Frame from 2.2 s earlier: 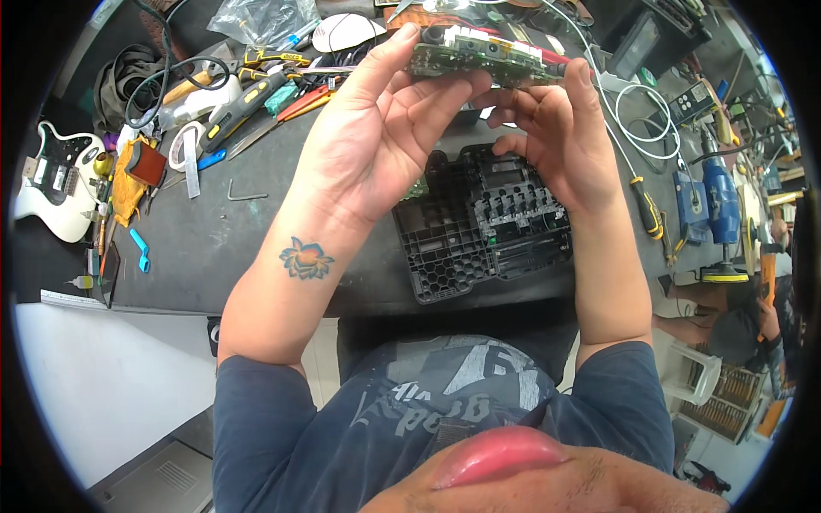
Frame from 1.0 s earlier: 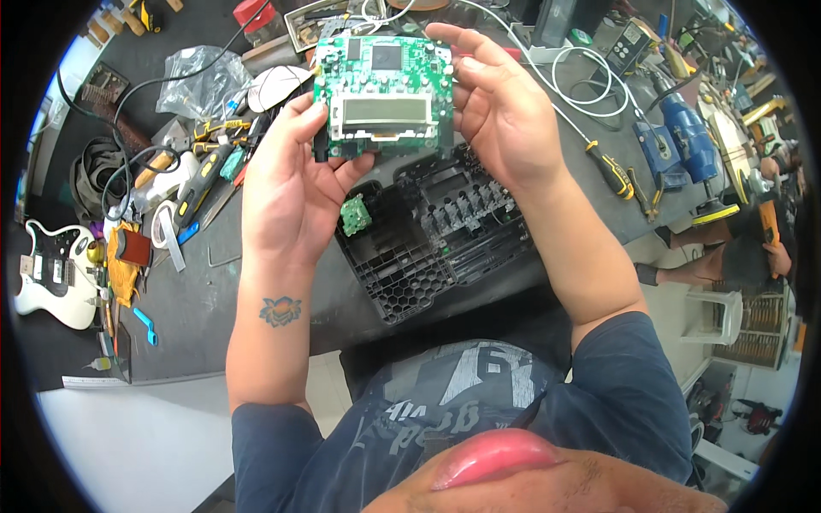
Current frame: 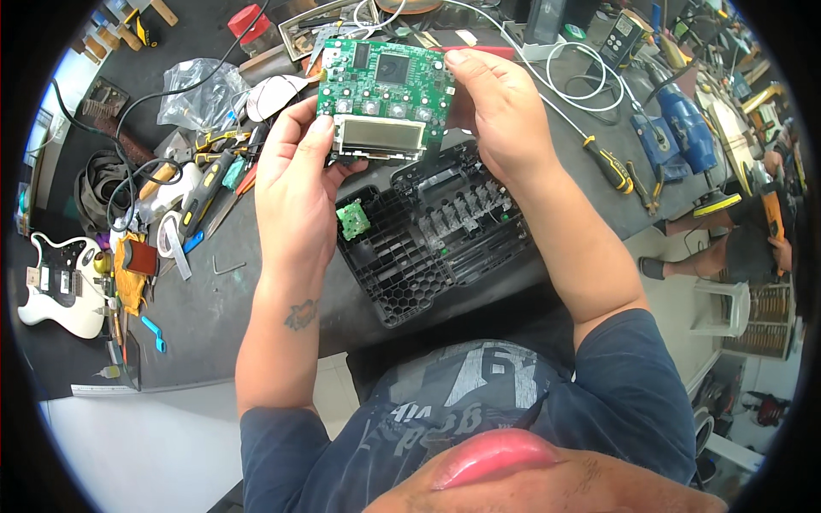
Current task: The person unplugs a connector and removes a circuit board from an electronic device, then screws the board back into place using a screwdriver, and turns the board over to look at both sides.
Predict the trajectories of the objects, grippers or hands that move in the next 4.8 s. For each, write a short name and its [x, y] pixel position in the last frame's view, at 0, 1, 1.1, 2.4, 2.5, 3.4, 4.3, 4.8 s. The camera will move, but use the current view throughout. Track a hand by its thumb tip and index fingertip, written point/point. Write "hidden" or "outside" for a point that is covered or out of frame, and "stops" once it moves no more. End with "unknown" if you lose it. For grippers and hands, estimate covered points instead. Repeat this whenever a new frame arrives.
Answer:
green circuit board with LCD display: [385, 99] [369, 122] [367, 116] [375, 107] [373, 107] [376, 110] [376, 84] [344, 111]
left hand: [318, 118]/[328, 92] [309, 97]/[313, 94] [311, 96]/[316, 90] [340, 109]/[339, 83] [338, 107]/[339, 82] [346, 110]/[340, 88] [353, 118]/[301, 62] [292, 112]/[339, 83]
right hand: [454, 50]/[426, 64] [418, 90]/[393, 96] [419, 87]/[393, 90] [418, 101]/[393, 88] [415, 101]/[390, 87] [420, 105]/[393, 87] [424, 109]/[407, 79] [397, 160]/[357, 126]

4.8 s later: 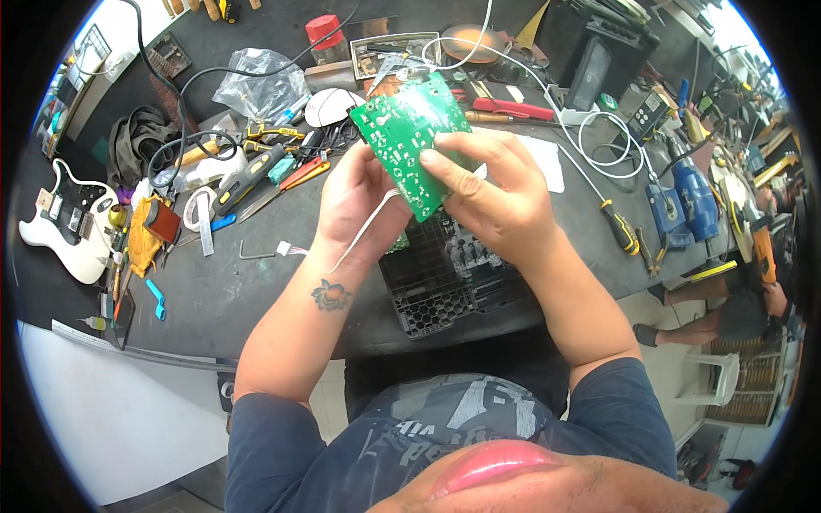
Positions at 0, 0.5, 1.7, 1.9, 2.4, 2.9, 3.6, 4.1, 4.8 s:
green circuit board with LCD display: [414, 141] [416, 158] [431, 180] [432, 180] [431, 189] [447, 173] [486, 176] [484, 191] [477, 180]
left hand: [366, 129]/[413, 115] [358, 143]/[414, 120] [364, 146]/[421, 126] [361, 145]/[419, 128] [364, 147]/[424, 129] [421, 166]/[408, 107] [470, 235]/[451, 118] [461, 242]/[450, 136] [468, 242]/[437, 123]
right hand: [449, 194]/[428, 157] [436, 219]/[425, 165] [438, 226]/[436, 131] [437, 229]/[435, 132] [438, 235]/[437, 137] [451, 263]/[444, 109] [468, 269]/[463, 89] [483, 198]/[472, 96] [449, 265]/[460, 102]

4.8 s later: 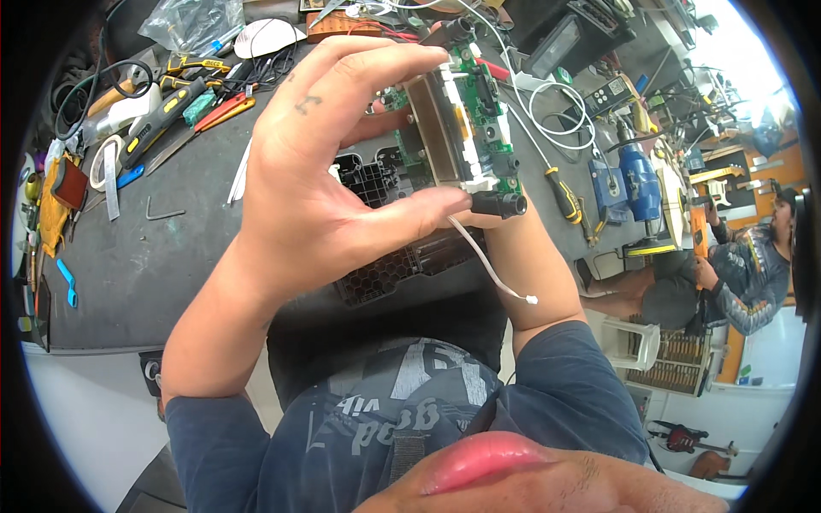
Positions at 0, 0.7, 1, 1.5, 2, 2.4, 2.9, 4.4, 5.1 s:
green circuit board with LCD display: [455, 122] [456, 123] [456, 124] [451, 120] [447, 118] [451, 123] [431, 106] [457, 92] [463, 96]
left hand: [440, 193]/[430, 45] [432, 182]/[430, 46] [442, 184]/[433, 50] [432, 181]/[423, 45] [404, 178]/[420, 42] [416, 186]/[421, 50] [403, 139]/[405, 39] [402, 130]/[412, 66] [399, 150]/[410, 80]
right hand: [406, 219]/[438, 38] [410, 219]/[430, 42] [416, 210]/[432, 39] [419, 208]/[442, 47] [388, 203]/[441, 31] [436, 132]/[443, 53] [387, 154]/[455, 25] [435, 116]/[513, 39] [431, 124]/[519, 46]

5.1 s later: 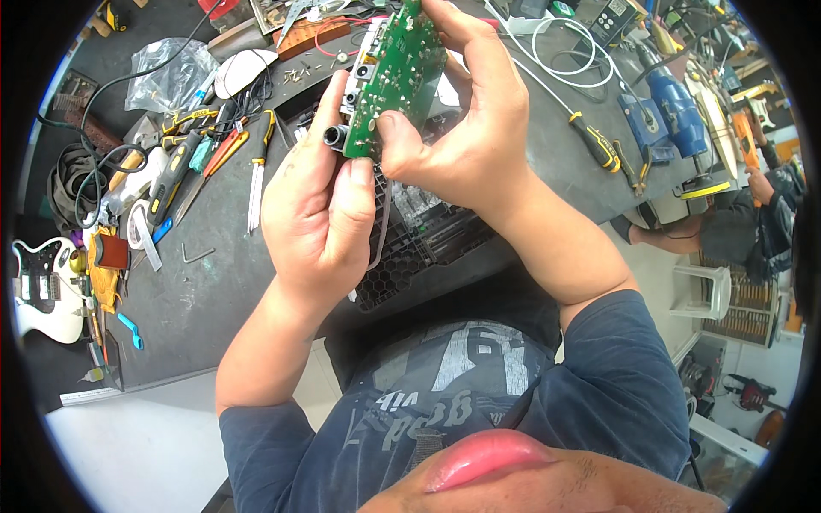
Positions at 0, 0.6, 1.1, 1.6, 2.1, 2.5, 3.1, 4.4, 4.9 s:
green circuit board with LCD display: [398, 77] [383, 84] [364, 92] [366, 97] [371, 98] [370, 101] [367, 104] [370, 94] [367, 90]
left hand: [351, 158]/[342, 81] [313, 131]/[323, 76] [265, 96]/[311, 68] [274, 99]/[314, 67] [278, 90]/[326, 68] [275, 96]/[329, 70] [268, 100]/[328, 68] [297, 185]/[312, 77] [292, 177]/[308, 69]
right hand: [374, 120]/outside [379, 94]/outside [411, 54]/[410, 24] [424, 30]/[398, 30] [444, 32]/[395, 19] [428, 40]/[395, 22] [418, 36]/[394, 31] [428, 67]/[395, 14] [414, 64]/[388, 17]

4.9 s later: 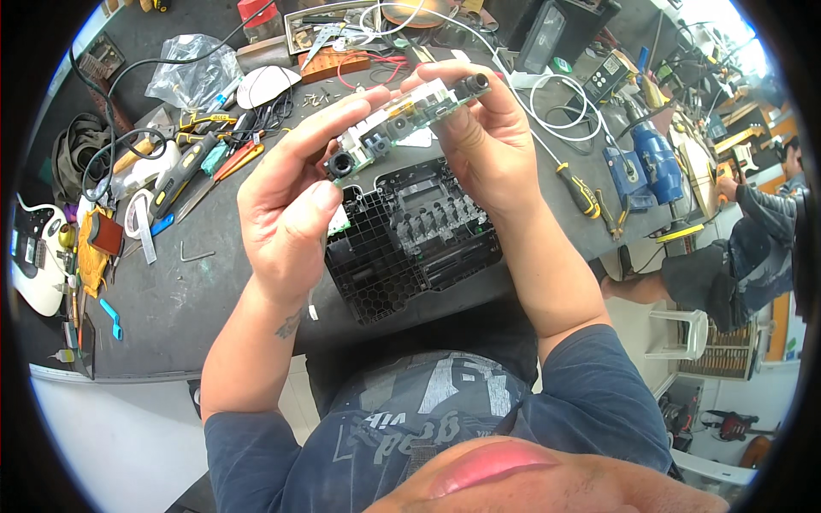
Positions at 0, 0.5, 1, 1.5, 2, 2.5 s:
green circuit board with LCD display: [404, 126] [403, 124] [383, 134] [384, 137] [385, 143] [387, 144]
left hand: [334, 187]/[359, 98] [331, 182]/[358, 96] [298, 121]/[341, 89] [300, 118]/[342, 100] [306, 113]/[347, 106] [307, 112]/[344, 104]
right hand: [442, 110]/[426, 65] [445, 108]/[423, 66] [425, 99]/[415, 83] [425, 94]/[416, 90] [427, 92]/[414, 84] [427, 117]/[417, 83]

